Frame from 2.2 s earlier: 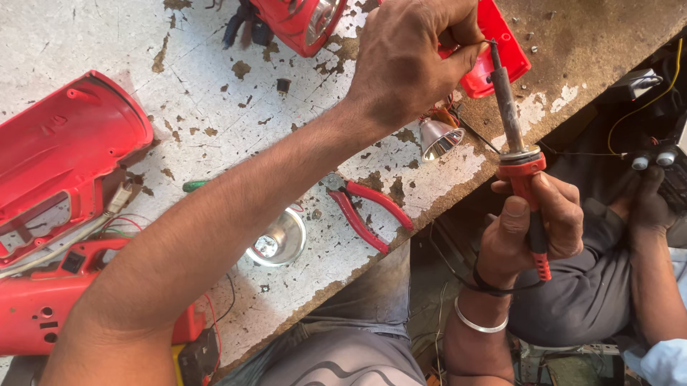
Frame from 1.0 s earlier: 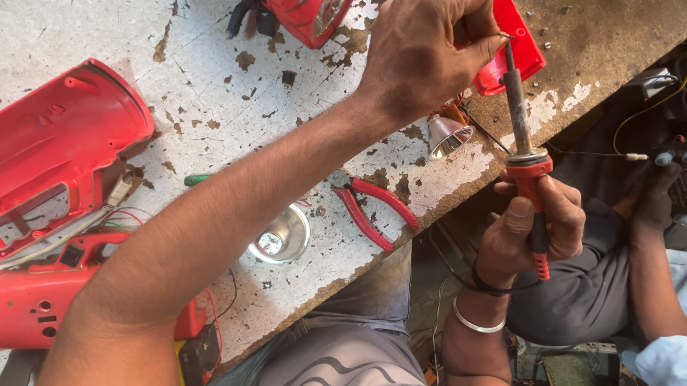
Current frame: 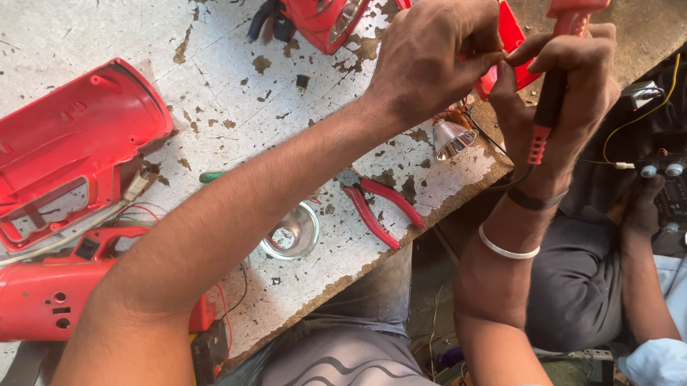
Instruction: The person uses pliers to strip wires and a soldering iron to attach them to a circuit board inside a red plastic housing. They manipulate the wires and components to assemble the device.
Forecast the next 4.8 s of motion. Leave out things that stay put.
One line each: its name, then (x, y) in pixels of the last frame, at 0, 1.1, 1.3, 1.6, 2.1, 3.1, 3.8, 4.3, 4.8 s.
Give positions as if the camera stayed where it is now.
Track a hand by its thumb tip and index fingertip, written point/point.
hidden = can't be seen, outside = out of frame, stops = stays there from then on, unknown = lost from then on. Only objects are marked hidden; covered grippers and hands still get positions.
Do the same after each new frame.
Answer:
red-handled soldering iron: (572, 19) (660, 57) (643, 80) (609, 111) (356, 192) (312, 175) stops
right hand: (505, 67)/(538, 70) (625, 115)/(641, 79) (652, 148)/(673, 120) (645, 155)/(674, 145) (377, 207)/(373, 200) (351, 253)/(352, 244) (342, 252)/(338, 254) (383, 263)/(383, 260) (375, 267)/(373, 266)

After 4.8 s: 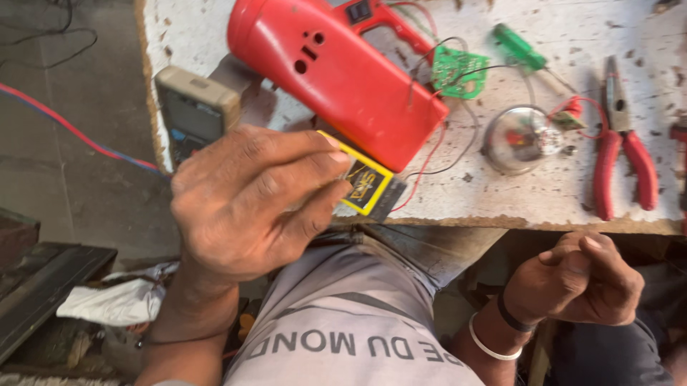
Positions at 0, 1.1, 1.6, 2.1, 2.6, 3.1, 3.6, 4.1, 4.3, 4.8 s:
red-handled needle-nose pliers: (619, 137) (619, 137) (617, 136) (623, 199) (496, 136) (509, 140) (507, 142) (493, 158) (477, 182) (456, 191)
red flashlight housing half with holes and switch: (338, 73) (338, 73) (359, 66) (381, 44) (412, 14) (424, 16) (473, 23) (469, 44) (484, 71) (481, 65)
left hand: (354, 182)/(338, 162) (306, 18)/outside (319, 28)/(276, 9) unknown
right hand: (589, 249)/(593, 247) (615, 180)/(638, 169) (596, 173)/(649, 151) (569, 243)/(624, 185) (470, 171)/(499, 137) (484, 178)/(511, 145) (495, 183)/(510, 147) (500, 195)/(502, 139) (530, 189)/(466, 162) (491, 218)/(426, 186)

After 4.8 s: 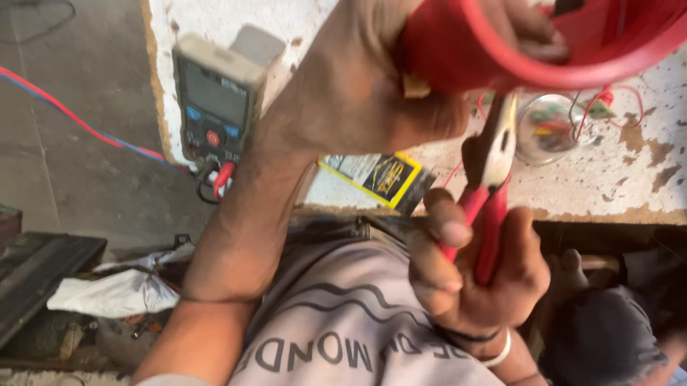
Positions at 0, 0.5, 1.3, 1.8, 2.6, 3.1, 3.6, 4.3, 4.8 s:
red-handled needle-nose pliers: (491, 184) (525, 138) (537, 192) (530, 189) (548, 151) (557, 155) (550, 132) (517, 202) (513, 204)
red flashlight housing half with holes and switch: (521, 51) (504, 35) (522, 38) (548, 34) (541, 29) (565, 41) (572, 49) (582, 99) (581, 112)
left hand: (466, 114)/(485, 81) (462, 84)/(495, 48) (477, 87)/(523, 35) (486, 105)/(537, 24) (517, 105)/(524, 32) (495, 97)/(543, 18) (490, 100)/(540, 35) (508, 131)/(556, 82) (524, 128)/(556, 95)
right hand: (529, 213)/(458, 178) (486, 183)/(546, 131) (533, 264)/(536, 158) (497, 260)/(537, 167) (505, 195)/(550, 147) (533, 184)/(563, 162) (542, 170)/(566, 134) (552, 189)/(493, 184) (525, 195)/(504, 223)

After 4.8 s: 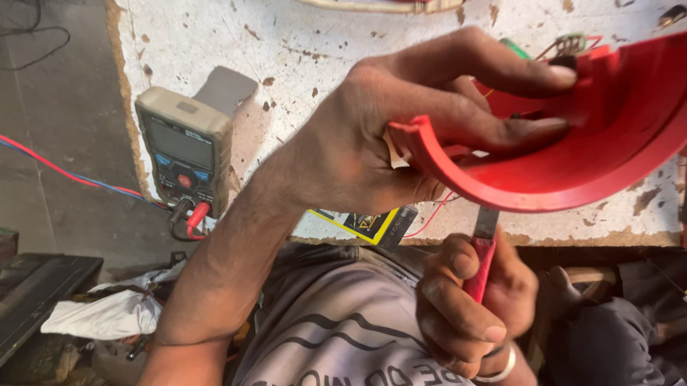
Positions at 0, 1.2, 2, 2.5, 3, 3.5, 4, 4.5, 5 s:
red-handled needle-nose pliers: (481, 249) (538, 195) (475, 191) (559, 155) (514, 206) (506, 185) (590, 271) (545, 303) (380, 350)
red flashlight housing half with holes and switch: (547, 155) (485, 105) (451, 94) (435, 84) (464, 89) (470, 91) (410, 78) (392, 76) (398, 56)
left hand: (488, 174)/(515, 148) (456, 143)/(468, 106) (430, 130)/(452, 100) (454, 111)/(457, 75) (438, 123)/(443, 69) (433, 123)/(462, 71) (453, 105)/(429, 60) (422, 76)/(413, 13) (435, 112)/(438, 50)
right hand: (500, 230)/(472, 268) (563, 218)/(508, 167) (499, 220)/(470, 190) (564, 197)/(591, 138) (552, 214)/(485, 205) (483, 227)/(487, 191) (584, 308)/(554, 268) (535, 340)/(553, 234) (423, 385)/(354, 309)

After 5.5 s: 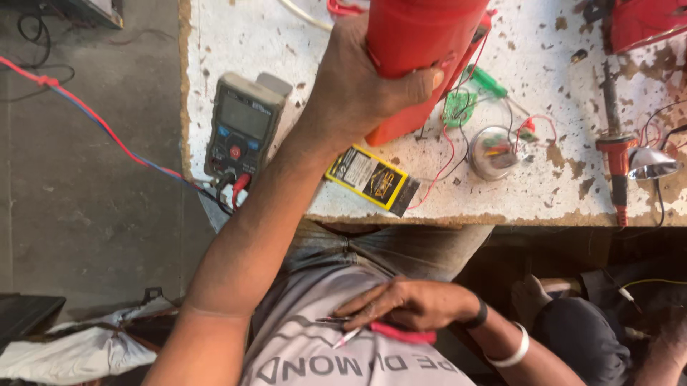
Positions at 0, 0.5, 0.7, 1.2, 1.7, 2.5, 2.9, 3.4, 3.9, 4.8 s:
red-handled needle-nose pliers: (384, 326) (458, 315) (603, 284) (499, 150) (515, 132) (526, 141) (501, 129) (548, 124) (560, 133) (542, 131)
red flashlight housing half with holes and switch: (421, 54) (411, 51) (438, 51) (475, 50) (477, 37) (485, 66) (486, 58) (491, 58) (529, 78) (511, 66)
left hand: (437, 79)/(439, 40) (424, 73)/(435, 22) (439, 90)/(463, 50) (460, 117)/(475, 56) (458, 107)/(481, 61) (458, 111)/(483, 82) (463, 124)/(493, 51) (470, 105)/(492, 52) (480, 121)/(513, 63) (456, 124)/(489, 79)
right hand: (382, 324)/(338, 327) (435, 332)/(414, 311) (605, 280)/(582, 255) (484, 117)/(508, 99) (481, 105)/(520, 114) (501, 108)/(525, 107) (508, 100)/(507, 103) (520, 94)/(553, 86) (528, 104)/(562, 77) (494, 102)/(535, 79)

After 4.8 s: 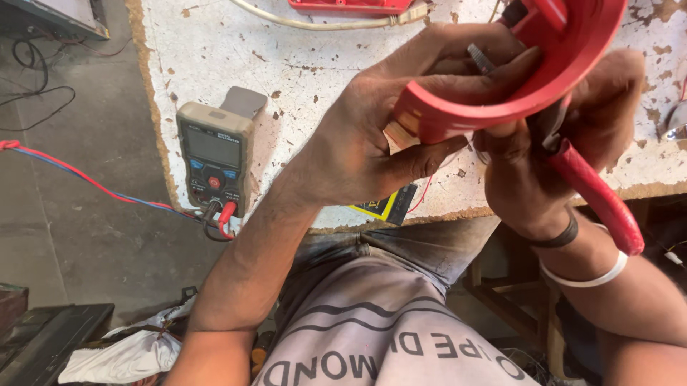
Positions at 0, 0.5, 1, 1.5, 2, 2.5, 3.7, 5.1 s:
red-handled needle-nose pliers: (560, 152) (475, 230) (541, 171) (620, 99) stops
red flashlight housing half with holes and switch: (521, 86) (536, 109) (404, 62) (390, 36) (384, 46) (431, 32) (391, 52) (414, 52)
small black cylindrical socket: hidden hidden hidden hidden (584, 19) (461, 85) (443, 97) (474, 75)
left hand: (457, 149)/(492, 107) (452, 158)/(500, 112) (416, 89)/(409, 44) (396, 76)/(391, 30) (392, 77)/(386, 36) (431, 94)/(435, 52) (431, 79)/(405, 43) (435, 106)/(426, 62)
right hand: (502, 125)/(552, 91) (544, 111)/(527, 132) (667, 134)/(662, 109) (650, 79)/(667, 48) (602, 29)/(596, 12) (463, 101)/(469, 72) (442, 105)/(450, 77) (473, 94)/(496, 81)

